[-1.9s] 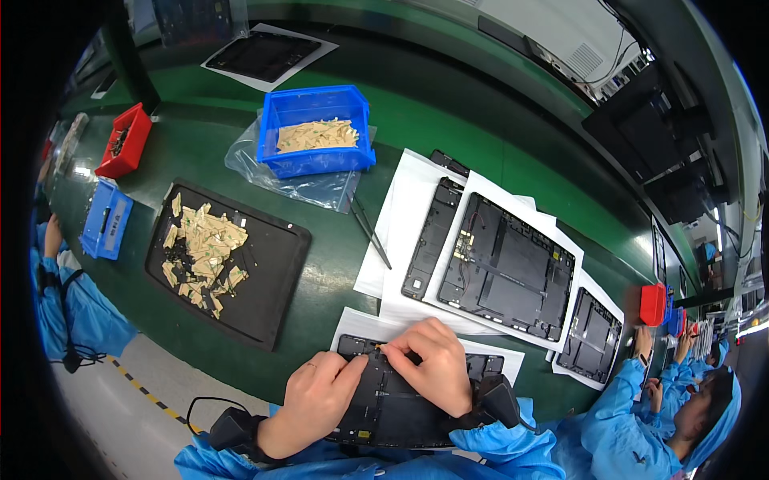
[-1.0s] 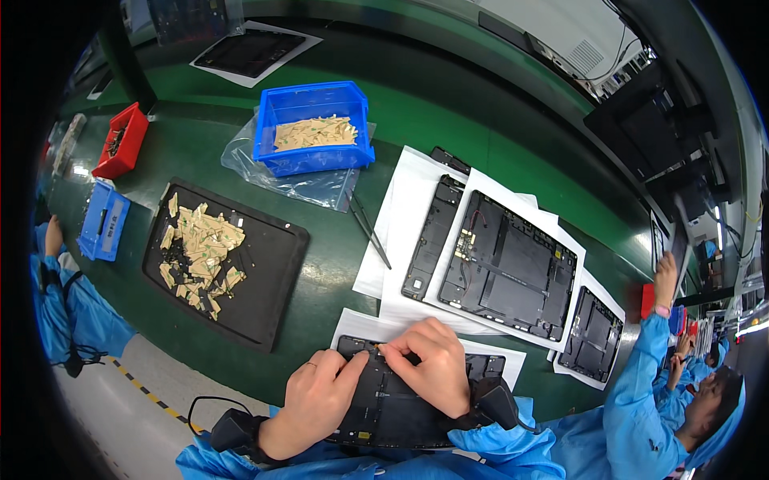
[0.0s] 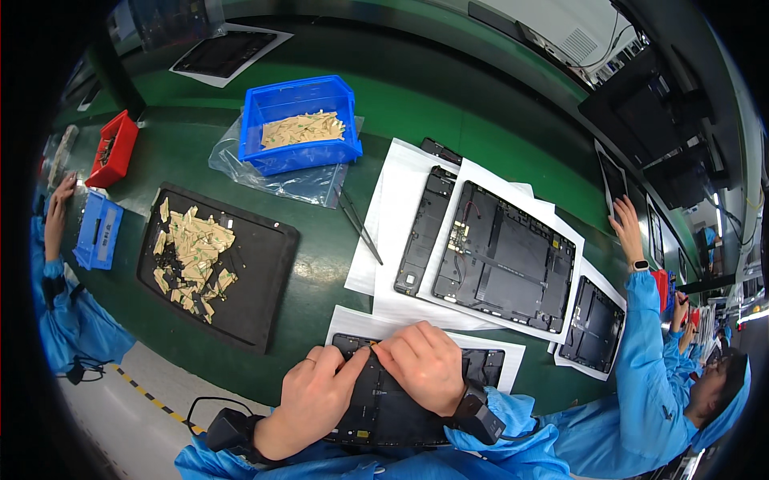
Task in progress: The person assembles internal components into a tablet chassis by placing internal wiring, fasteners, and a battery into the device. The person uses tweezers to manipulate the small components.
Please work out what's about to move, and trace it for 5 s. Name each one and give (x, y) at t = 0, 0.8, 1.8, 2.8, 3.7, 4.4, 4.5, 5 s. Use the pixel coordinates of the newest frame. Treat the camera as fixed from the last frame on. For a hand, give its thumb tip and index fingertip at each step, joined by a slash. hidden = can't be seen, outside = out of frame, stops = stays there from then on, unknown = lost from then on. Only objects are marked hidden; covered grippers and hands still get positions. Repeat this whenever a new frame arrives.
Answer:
black tablet chassis: (401, 406) (401, 406) (401, 406) (399, 396) (475, 139) (367, 77) stops
white protective sheet: (362, 323) (362, 323) (362, 323) (361, 318) (481, 29) (415, 120) stops
black tablet chassis: (614, 180) (614, 180) (614, 180) (614, 180) (614, 180) (575, 172) (573, 172) (588, 156)
white protective sheet: (603, 180) (603, 180) (603, 180) (603, 180) hidden (545, 168) (543, 169) (549, 153)
left hand: (350, 374)/(364, 353) (354, 377)/(387, 351) (347, 372)/(354, 348) (325, 356)/(325, 339) (361, 350)/(327, 279) (408, 347)/(415, 323) (408, 346)/(414, 322) (412, 342)/(419, 315)
right hand: (383, 352)/(389, 347) (402, 339)/(410, 333) (379, 345)/(383, 339) (395, 341)/(402, 327) (593, 150)/(582, 141) (592, 214)/(595, 220) (592, 214)/(595, 219) (611, 187)/(616, 186)

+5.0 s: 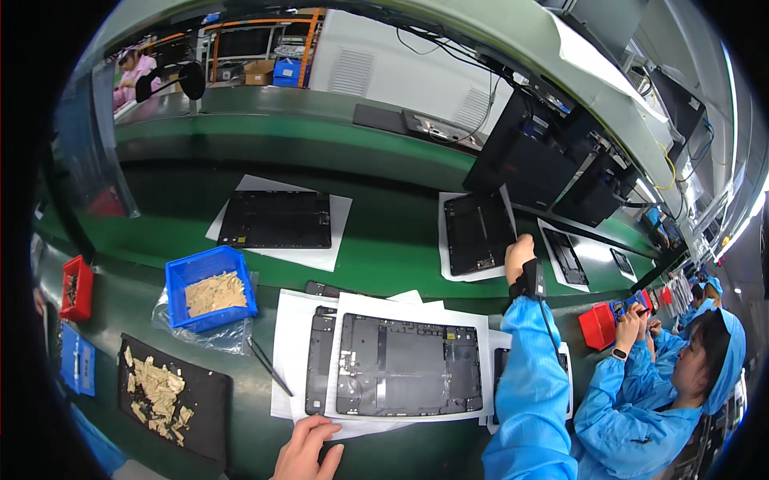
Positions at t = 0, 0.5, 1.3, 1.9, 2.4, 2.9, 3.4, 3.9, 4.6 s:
black tablet chassis: (478, 230) (390, 474) (349, 479) stops
white protective sheet: (443, 240) (254, 351) (274, 421) (272, 427) stops
small flex antenna with wire: hidden hidden hidden hidden (141, 377) (315, 476) outside (320, 478) (318, 467)
left hand: (337, 447)/(333, 426) (205, 449)/(255, 415) (319, 459)/(317, 446) (177, 401)/(170, 392) (145, 388)/(142, 381) (300, 475)/(308, 460) outside outside/(316, 476) outside/(305, 465)
right hand: (513, 247)/(518, 243) (544, 411)/(536, 409) (378, 447)/(370, 442) (360, 444)/(356, 441) (338, 467)/(328, 461) outside outside outside (325, 474)/(323, 464)

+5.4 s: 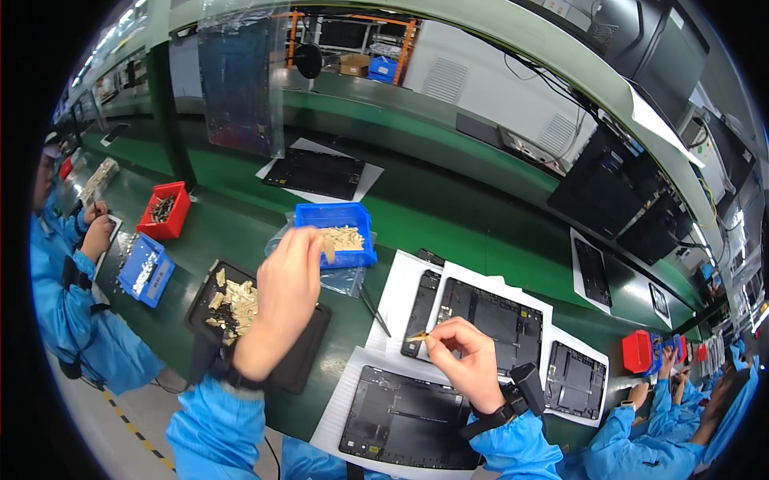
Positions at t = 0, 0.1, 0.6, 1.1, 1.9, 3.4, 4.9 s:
small flex antenna with wire: (418, 338) (401, 332) (381, 356) (368, 367) (341, 372) (388, 380) (389, 380)
beige adhesive backing paper: (328, 248) (306, 251) (306, 291) stops
left hand: (314, 249)/(312, 248) (298, 234)/(302, 224) (370, 362)/(369, 351) (346, 376)/(358, 361) (336, 380)/(320, 324) (367, 405)/(378, 388) (366, 402)/(383, 384)
right hand: (423, 347)/(424, 342) (416, 341)/(416, 337) (384, 360)/(383, 356) (375, 362)/(370, 373) (378, 325)/(377, 317) (399, 385)/(404, 386) (397, 387)/(401, 385)

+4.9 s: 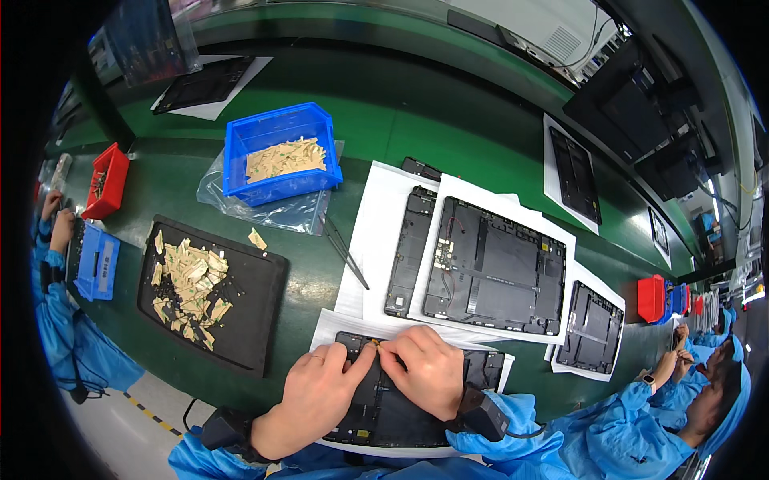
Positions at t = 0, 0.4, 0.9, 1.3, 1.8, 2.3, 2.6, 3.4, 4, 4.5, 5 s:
black tablet chassis: (402, 406) (402, 406) (402, 406) (402, 406) (402, 406) (407, 407) (429, 468) (332, 55) stops
white protective sheet: (333, 323) (333, 323) (333, 323) (333, 323) (333, 323) (355, 323) (358, 455) (386, 103) stops
black tablet chassis: (574, 174) (574, 174) (574, 174) (574, 174) (574, 174) (574, 174) (574, 174) (574, 174) (521, 144) (561, 108) (434, 434)
white protective sheet: (552, 179) (552, 179) (552, 179) (552, 179) (552, 179) (552, 179) (552, 179) (552, 179) (476, 139) (506, 123) (379, 350)
left hand: (351, 374)/(369, 350) (349, 376)/(380, 348) (348, 379)/(365, 344) (351, 377)/(349, 357) (368, 386)/(362, 378) (335, 350)/(326, 340) (276, 430)/(248, 403) (309, 332)/(287, 317) (335, 340)/(333, 333) (406, 331)/(390, 278) (366, 421)/(365, 375)
right hand: (387, 352)/(393, 349) (403, 356)/(411, 340) (404, 353)/(408, 346) (378, 343)/(383, 336) (377, 345)/(386, 343) (380, 344)/(387, 336) (543, 424)/(541, 340) (491, 84)/(505, 93) (534, 180)/(546, 189) (565, 152)/(560, 146) outside

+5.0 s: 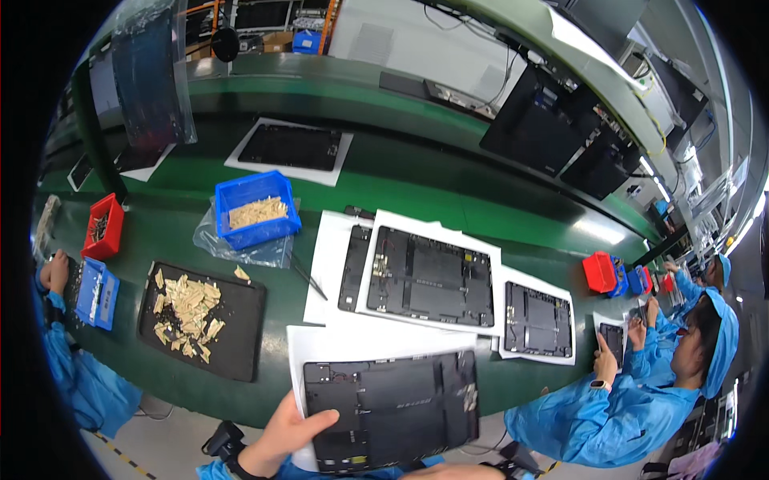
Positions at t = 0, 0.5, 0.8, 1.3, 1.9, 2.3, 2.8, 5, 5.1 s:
black tablet chassis: (392, 408) (373, 409) stops
white protective sheet: (336, 343) (312, 343) stops
small flex antenna with wire: hidden hidden hidden hidden (203, 279) (323, 378) (331, 390) (323, 332) (328, 339)
left hand: (337, 411)/(332, 374) (331, 414)/(324, 391) (321, 409)/(315, 403) (213, 297)/(205, 288) (202, 281)/(199, 279) (324, 395)/(327, 394) (321, 383)/(328, 375) (318, 339)/(313, 328) (320, 347)/(315, 339)
right hand: outside (349, 378)/(353, 368) (323, 383)/(326, 378) (331, 368)/(336, 371) (336, 362)/(334, 365) (333, 377)/(317, 378) (337, 384)/(330, 381) (332, 337)/(333, 331) (335, 343)/(334, 336)

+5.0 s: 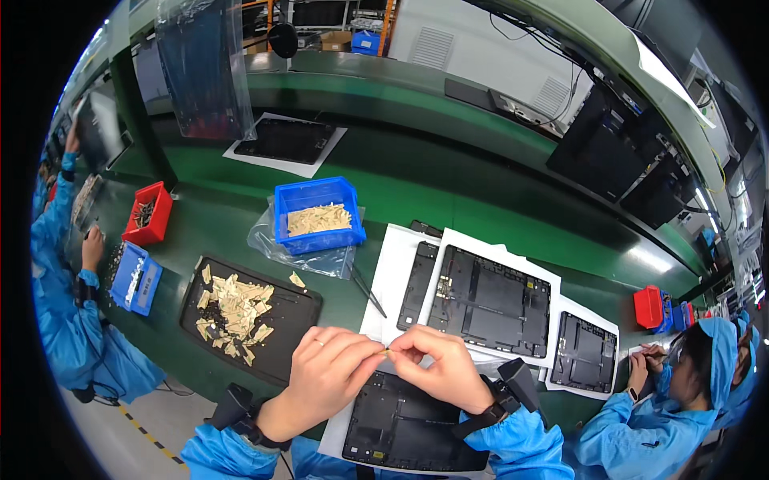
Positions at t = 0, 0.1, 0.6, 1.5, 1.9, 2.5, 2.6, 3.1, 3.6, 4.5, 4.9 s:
small flex antenna with wire: (386, 352) (389, 359) (372, 370) (333, 360) (407, 403) (398, 381) stops
left hand: (379, 358)/(377, 347) (380, 365)/(377, 357) (349, 376)/(360, 363) (329, 362)/(318, 318) (397, 410)/(400, 346) (370, 400)/(378, 388) (368, 404)/(379, 390) (370, 406)/(383, 391) (369, 407)/(384, 388) (369, 401)/(384, 386) (366, 408)/(387, 387)
right hand: (394, 357)/(395, 351) (396, 363)/(396, 356) (383, 368)/(375, 379) (377, 263)/(380, 260) (415, 408)/(412, 397) (407, 383)/(414, 385) (406, 383)/(413, 386) (405, 383)/(412, 385) (403, 384)/(412, 386) (400, 389)/(408, 386) (399, 388)/(406, 382)

